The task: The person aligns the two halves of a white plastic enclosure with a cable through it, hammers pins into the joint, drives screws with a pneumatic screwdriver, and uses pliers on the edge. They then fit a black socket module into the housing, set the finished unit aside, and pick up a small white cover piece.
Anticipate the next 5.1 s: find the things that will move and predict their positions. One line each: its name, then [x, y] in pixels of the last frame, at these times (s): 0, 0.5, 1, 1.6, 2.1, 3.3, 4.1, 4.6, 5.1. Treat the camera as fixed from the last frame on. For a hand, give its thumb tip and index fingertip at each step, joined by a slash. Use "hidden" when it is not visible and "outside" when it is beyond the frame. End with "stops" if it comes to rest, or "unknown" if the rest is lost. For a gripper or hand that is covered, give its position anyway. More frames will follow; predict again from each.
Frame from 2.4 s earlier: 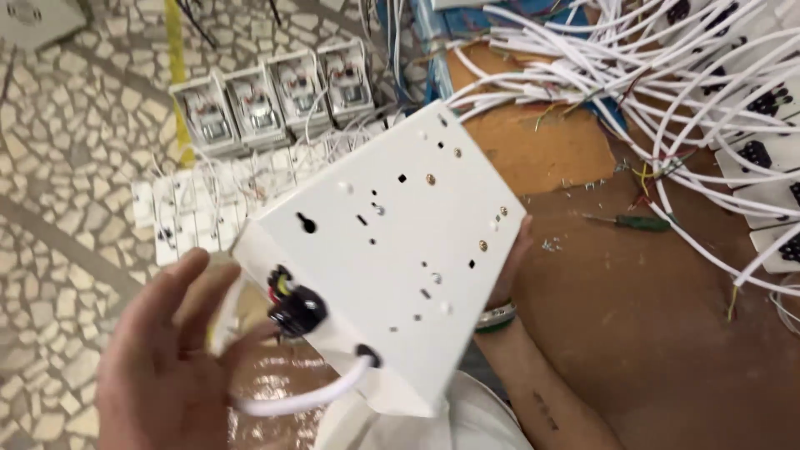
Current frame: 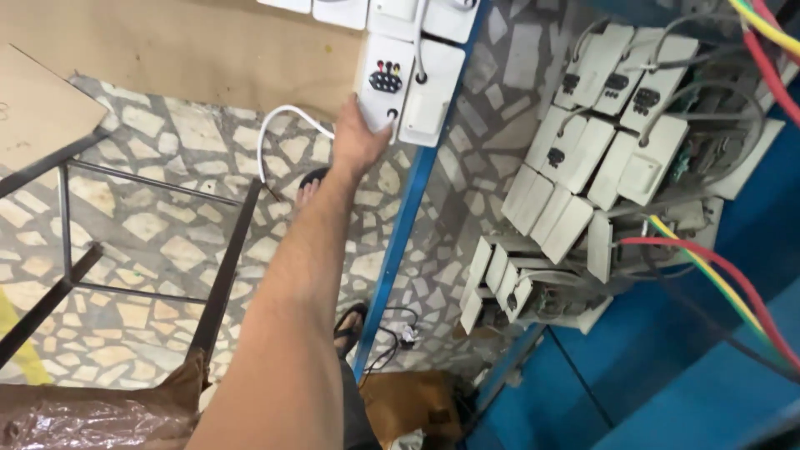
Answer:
white enclosure with black socket and cable: [381, 85] [383, 68] [367, 74] outside outside outside outside outside outside
left hand: [389, 127]/[353, 92] [393, 129]/[347, 68] [371, 136]/[342, 108] unknown

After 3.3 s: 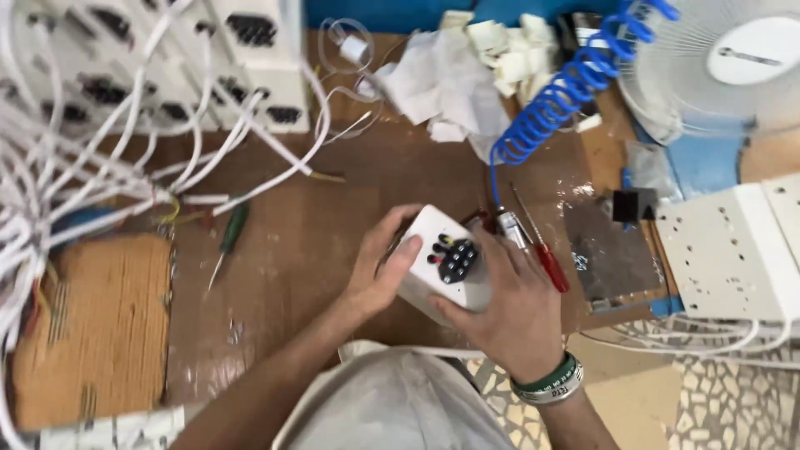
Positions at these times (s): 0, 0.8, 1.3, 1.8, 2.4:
white enclosure with black socket and cable: [444, 265] [432, 278] [450, 272] [411, 285] [439, 255]
left hand: [416, 245]/[425, 216] [401, 274]/[400, 250] [437, 275]/[429, 248] [397, 290]/[397, 294] [447, 240]/[429, 185]
right hand: [436, 299]/[479, 230] [442, 299]/[446, 248] [451, 152]/[449, 152] [471, 67]/[480, 64] [505, 224]/[491, 193]

